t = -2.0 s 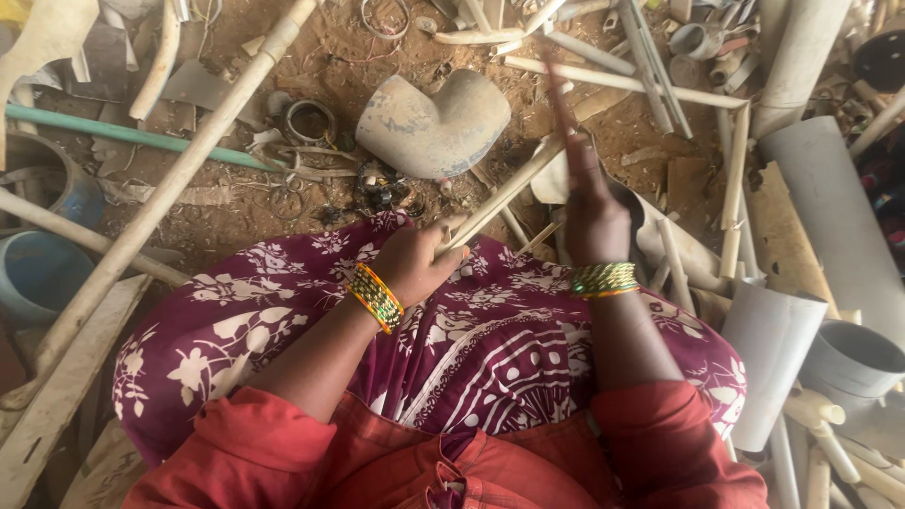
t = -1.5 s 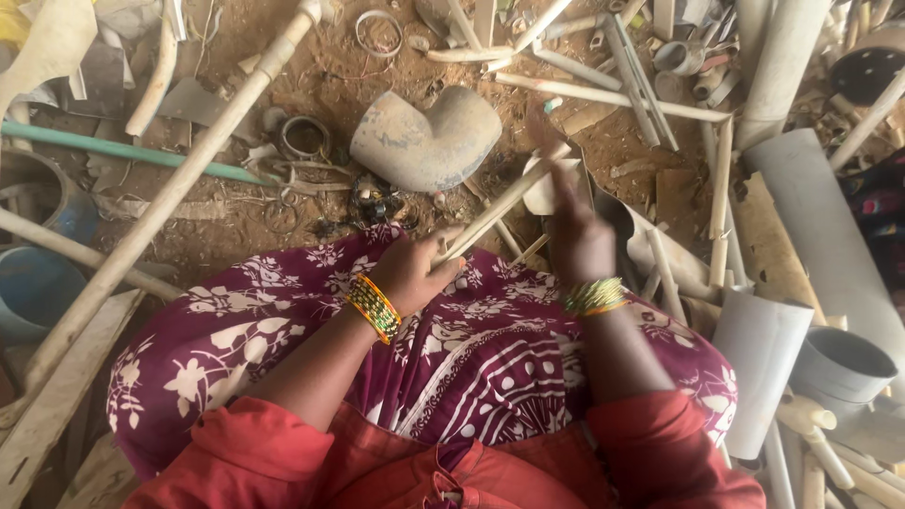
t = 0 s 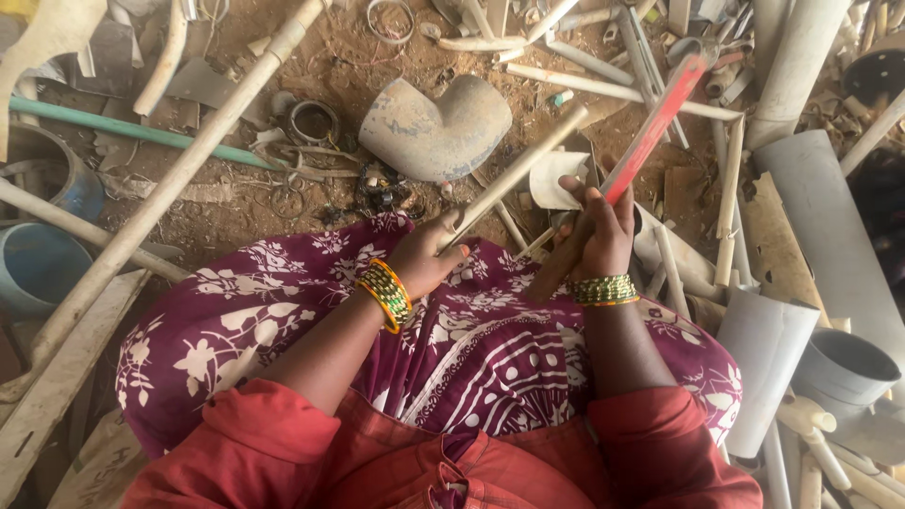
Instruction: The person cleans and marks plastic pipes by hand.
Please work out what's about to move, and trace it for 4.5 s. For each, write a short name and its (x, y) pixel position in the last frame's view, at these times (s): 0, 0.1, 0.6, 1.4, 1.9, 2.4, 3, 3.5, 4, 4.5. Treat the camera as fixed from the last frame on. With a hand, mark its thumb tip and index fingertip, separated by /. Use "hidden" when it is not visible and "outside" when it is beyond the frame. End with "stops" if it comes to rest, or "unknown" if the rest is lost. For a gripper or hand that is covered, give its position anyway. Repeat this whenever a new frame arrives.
short cream plastic pipe: (506, 180) (523, 197) (485, 179) (470, 206) (458, 206) (453, 219) (462, 221) (456, 214) stops
red-bladed knife: (626, 167) (611, 171) (573, 178) (522, 186) (513, 220) (504, 248) (472, 245) (436, 241) (483, 222) (524, 205)
left hand: (469, 248)/(465, 207) (469, 254)/(476, 225) (459, 243)/(444, 207) (448, 272)/(436, 254) (434, 253)/(423, 232) (434, 258)/(421, 240) (435, 260)/(427, 244) (433, 255)/(422, 245) (432, 255)/(423, 238) (428, 252)/(417, 230)
right hand: (596, 189)/(606, 161) (599, 190)/(599, 164) (526, 217)/(517, 188) (536, 234)/(533, 196) (521, 250)/(503, 217) (513, 241)/(520, 229) (510, 259)/(505, 235) (495, 266)/(463, 237) (492, 278)/(466, 250) (532, 227)/(525, 190)

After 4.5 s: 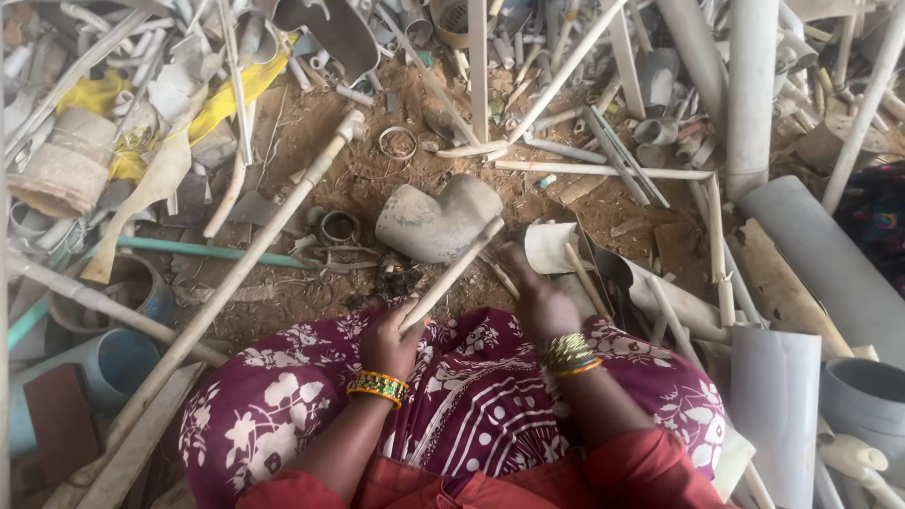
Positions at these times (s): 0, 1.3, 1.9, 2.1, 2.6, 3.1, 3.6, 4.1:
short cream plastic pipe: (444, 280) (463, 287) (459, 272) (468, 278) (479, 307) (469, 285) stops
red-bladed knife: (509, 269) (526, 241) (442, 291) (530, 227) (569, 238) (516, 248) (509, 272) (440, 298)
left hand: (426, 318)/(415, 300) (435, 322)/(430, 311) (422, 307)/(432, 313) (426, 313)/(442, 322) (439, 328)/(457, 351) (445, 328)/(447, 320) (439, 327)/(433, 310) (442, 326)/(436, 308)
right hand: (519, 287)/(508, 256) (526, 276)/(524, 245) (486, 301)/(456, 279) (535, 264)/(533, 233) (546, 262)/(579, 223) (520, 271)/(517, 237) (511, 291)/(493, 261) (495, 308)/(462, 279)

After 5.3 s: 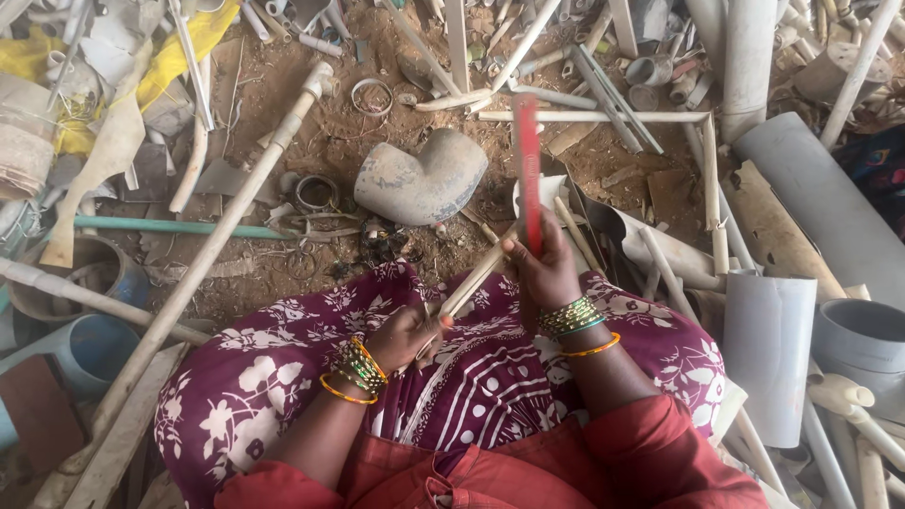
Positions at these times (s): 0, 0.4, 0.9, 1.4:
short cream plastic pipe: (471, 284) (447, 261) (460, 265) (453, 275)
red-bladed knife: (529, 209) (428, 289) (470, 246) (507, 208)
left hand: (445, 322)/(463, 319) (432, 300)/(438, 303) (438, 314)/(448, 294) (418, 312)/(448, 293)
right hand: (505, 248)/(523, 206) (462, 292)/(440, 270) (482, 272)/(465, 248) (522, 235)/(511, 206)

